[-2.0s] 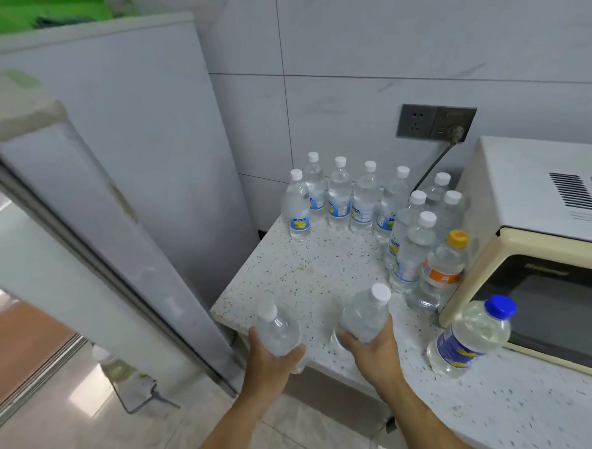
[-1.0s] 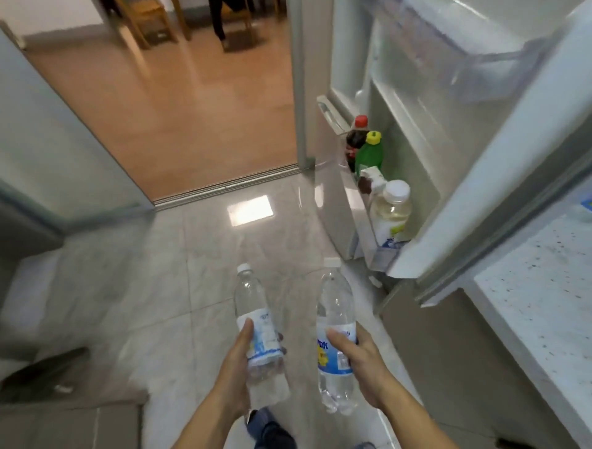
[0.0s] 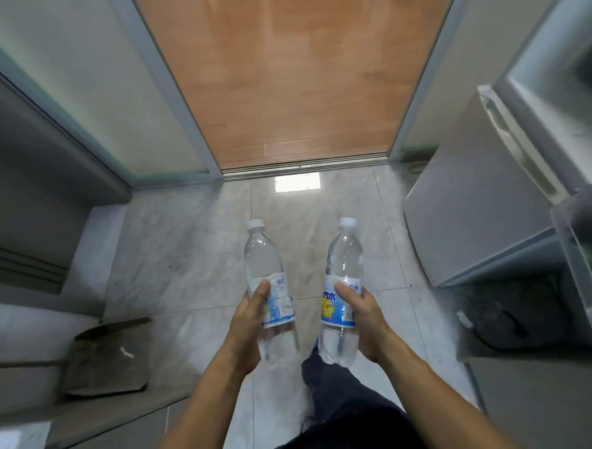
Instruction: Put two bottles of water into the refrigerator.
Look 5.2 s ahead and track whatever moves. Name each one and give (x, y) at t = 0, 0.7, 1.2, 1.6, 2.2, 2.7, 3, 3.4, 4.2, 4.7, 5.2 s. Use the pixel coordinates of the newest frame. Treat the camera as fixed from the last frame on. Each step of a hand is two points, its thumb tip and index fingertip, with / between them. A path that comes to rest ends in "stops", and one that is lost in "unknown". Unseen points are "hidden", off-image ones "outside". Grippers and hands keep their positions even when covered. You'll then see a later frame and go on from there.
clear water bottle with white cap and blue label: (270, 294) (316, 149) (371, 108) (446, 84) outside outside outside outside outside outside outside
clear water bottle with white cap and blue label: (341, 293) (372, 152) (405, 121) (484, 99) outside outside outside outside outside outside outside
left hand: (270, 283)/(279, 287) (319, 138)/(322, 162) (374, 105)/(375, 122) (451, 84)/(448, 101) outside outside outside outside unknown
right hand: (334, 288)/(326, 286) (366, 156)/(362, 166) (402, 132)/(402, 138) (474, 111)/(474, 117) outside outside outside outside outside outside outside

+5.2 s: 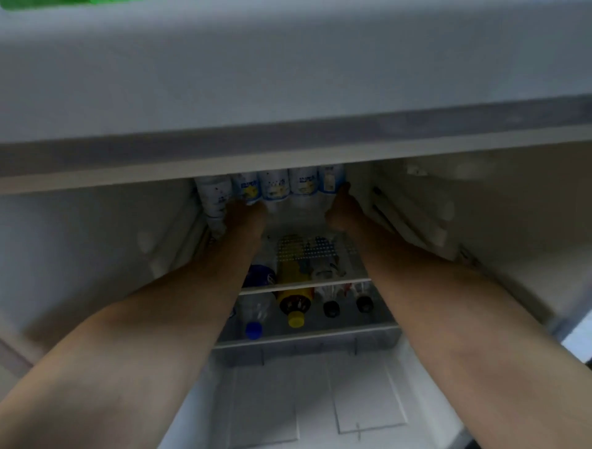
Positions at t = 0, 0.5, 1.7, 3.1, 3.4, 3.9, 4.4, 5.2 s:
left hand: (254, 205)/(240, 202) (281, 228)/(280, 213) outside outside outside outside outside outside
right hand: (324, 212)/(348, 181) (345, 240)/(344, 232) unknown

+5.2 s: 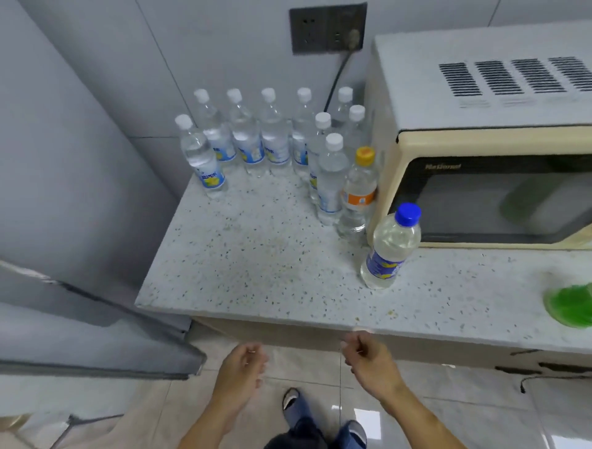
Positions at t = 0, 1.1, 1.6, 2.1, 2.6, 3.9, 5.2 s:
clear water bottle with white cap and blue label: (202, 159) (202, 159) (220, 169) (240, 231) (240, 242) (235, 300) outside
clear water bottle with white cap and blue label: (318, 156) (318, 156) (314, 163) (261, 188) (278, 213) (302, 250) outside
left hand: (261, 350)/(264, 352) (197, 115)/(175, 110) (214, 142)/(212, 130) (231, 186)/(220, 171) (243, 214)/(222, 203) (264, 315)/(241, 300) outside
right hand: (343, 348)/(341, 345) (294, 107)/(308, 103) (312, 132)/(311, 132) (256, 153)/(251, 150) (263, 184)/(262, 178) (297, 279)/(298, 257) outside

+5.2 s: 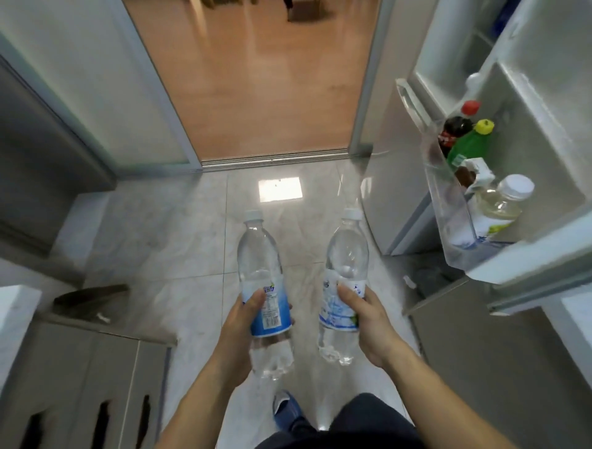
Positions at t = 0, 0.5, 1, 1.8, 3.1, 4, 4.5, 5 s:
clear water bottle with white cap and blue label: (265, 296) (257, 189) (278, 110) (311, 47) outside outside stops
clear water bottle with white cap and blue label: (344, 287) (313, 192) (327, 109) (337, 56) outside outside outside outside
left hand: (267, 292)/(275, 292) (259, 197)/(266, 205) (277, 121)/(281, 136) (314, 62)/(317, 78) outside outside outside outside
right hand: (334, 289)/(327, 284) (311, 198)/(306, 205) (324, 122)/(320, 130) (336, 73)/(339, 84) outside outside outside outside

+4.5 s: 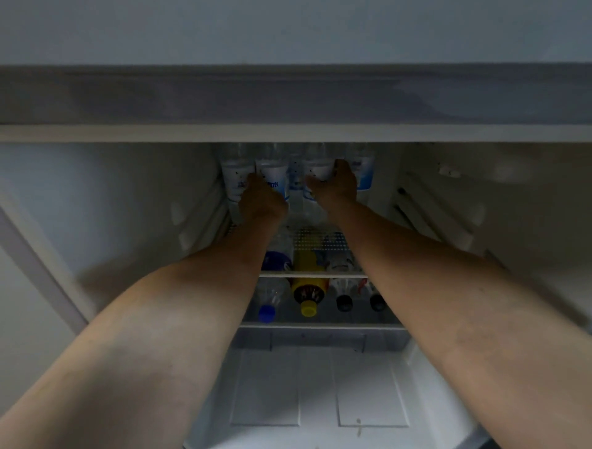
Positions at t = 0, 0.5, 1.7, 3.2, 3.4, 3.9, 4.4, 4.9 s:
clear water bottle with white cap and blue label: (273, 178) (271, 180) (277, 193) hidden hidden hidden hidden hidden
clear water bottle with white cap and blue label: (317, 176) (303, 178) (313, 194) hidden hidden hidden hidden hidden
left hand: (278, 194)/(249, 174) (274, 206)/(256, 184) (342, 394)/(338, 382) outside outside outside outside outside
right hand: (304, 175)/(327, 165) (288, 179)/(313, 169) (414, 422)/(421, 411) unknown

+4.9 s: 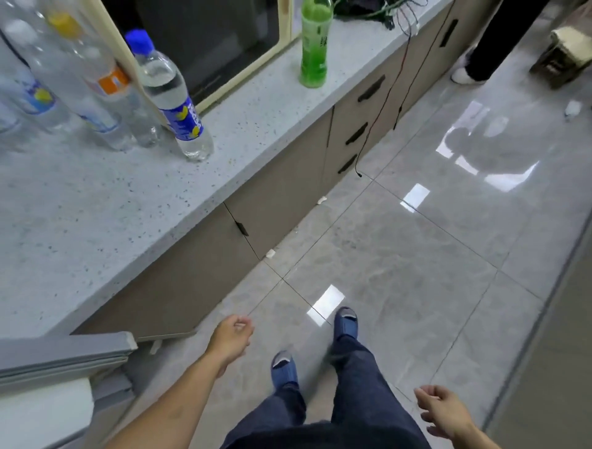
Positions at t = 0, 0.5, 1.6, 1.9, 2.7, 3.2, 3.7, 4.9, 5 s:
clear water bottle with white cap and pale label: (79, 95) (79, 95) (79, 95) (74, 87) (45, 135) (31, 189) (47, 197) (212, 361) (222, 393)
clear water bottle with white cap and pale label: hidden (55, 36) (55, 36) (56, 41) (59, 54) (52, 136) (61, 152) (181, 274) (186, 305)
left hand: (250, 325)/(251, 328) (245, 338)/(247, 342) outside outside outside outside (54, 172)/(3, 184) (182, 356)/(188, 348) (198, 411)/(202, 380)
right hand: (415, 395)/(420, 403) (386, 250)/(391, 253) outside outside (14, 16)/(3, 2) (3, 95)/outside (46, 166)/(46, 133) (160, 264)/(156, 279) (159, 303)/(158, 318)

